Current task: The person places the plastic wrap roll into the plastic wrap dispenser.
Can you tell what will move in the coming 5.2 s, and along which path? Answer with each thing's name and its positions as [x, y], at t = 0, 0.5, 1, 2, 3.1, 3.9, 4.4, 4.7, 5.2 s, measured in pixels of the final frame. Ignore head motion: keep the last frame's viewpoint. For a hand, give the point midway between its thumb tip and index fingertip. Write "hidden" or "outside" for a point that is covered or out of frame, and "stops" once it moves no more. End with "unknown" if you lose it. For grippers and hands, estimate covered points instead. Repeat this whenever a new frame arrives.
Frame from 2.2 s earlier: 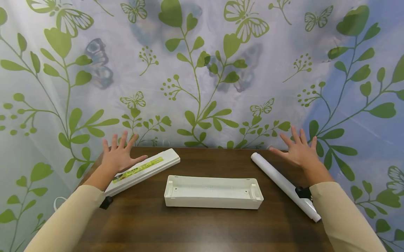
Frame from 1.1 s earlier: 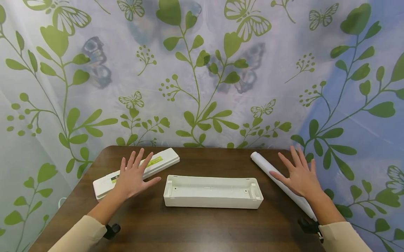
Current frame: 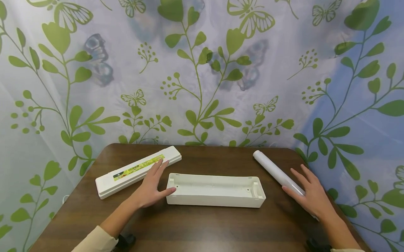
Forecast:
left hand: [174, 175] [175, 177] [175, 181] [176, 185] stops
right hand: [292, 179] [298, 185] [302, 188] [301, 192] [300, 193] [300, 193] [298, 192] [296, 191] [292, 188]

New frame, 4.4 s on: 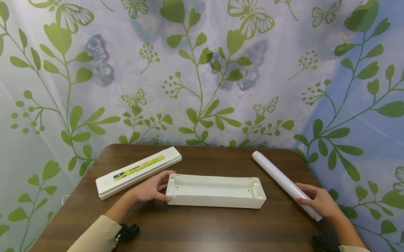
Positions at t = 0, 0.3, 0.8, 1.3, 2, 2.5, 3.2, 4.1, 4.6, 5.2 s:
white plastic wrap roll: [286, 184] [283, 183] [278, 180] [272, 176] [268, 172] [262, 172] [251, 173] [238, 174] [233, 177] [228, 178]
right hand: [299, 193] [296, 192] [292, 189] [287, 186] [284, 181] [279, 181] [270, 182] [258, 181] [254, 183] [250, 184]

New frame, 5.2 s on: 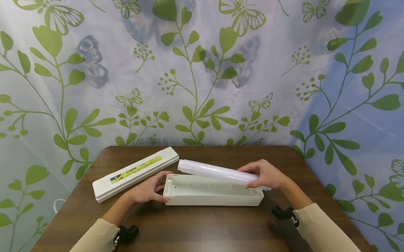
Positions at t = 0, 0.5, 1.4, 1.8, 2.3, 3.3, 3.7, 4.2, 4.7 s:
white plastic wrap roll: [224, 174] [219, 177] [214, 181] [213, 183] [212, 185] [213, 187] stops
right hand: [246, 179] [242, 181] [237, 183] [235, 184] [234, 186] stops

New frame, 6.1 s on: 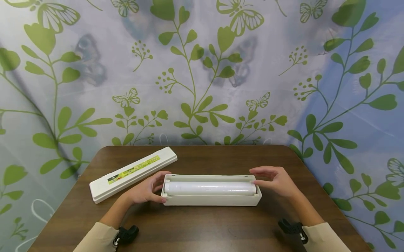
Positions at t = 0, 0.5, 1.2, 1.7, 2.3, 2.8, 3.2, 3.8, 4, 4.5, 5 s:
left hand: [172, 187] [171, 187] [169, 187] [161, 189] [149, 188] [139, 188] [131, 190] [119, 187] [117, 185] [112, 182] [108, 184]
right hand: [256, 178] [261, 178] [259, 183] [257, 185] [255, 187] stops

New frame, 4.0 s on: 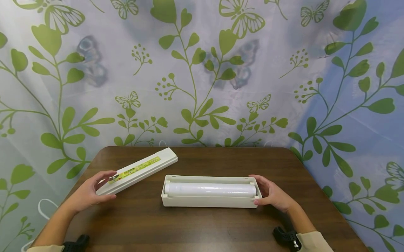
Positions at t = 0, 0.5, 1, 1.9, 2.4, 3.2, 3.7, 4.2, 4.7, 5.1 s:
white dispenser lid with green label: [136, 174] [136, 174] [136, 174] [136, 174] [136, 171] [136, 171] [136, 171] [138, 170] [140, 168] [141, 167]
left hand: [117, 185] [112, 182] [108, 184] [105, 186] [105, 187] [105, 187] [105, 186] [108, 184] [110, 182] [112, 180]

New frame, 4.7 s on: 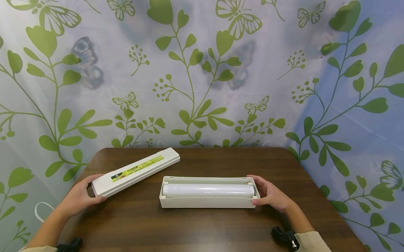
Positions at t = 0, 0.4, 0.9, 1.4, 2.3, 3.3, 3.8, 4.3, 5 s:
white dispenser lid with green label: [138, 172] [139, 171] [145, 168] [154, 166] [169, 165] [185, 171] [191, 175] [195, 179] [199, 178]
left hand: [107, 187] [109, 185] [114, 182] [122, 181] [134, 179] [148, 181] [153, 183] [156, 184] [160, 181]
right hand: [252, 190] [253, 190] [253, 189] [253, 189] [253, 184] [242, 168] [239, 168] [238, 173] [242, 174]

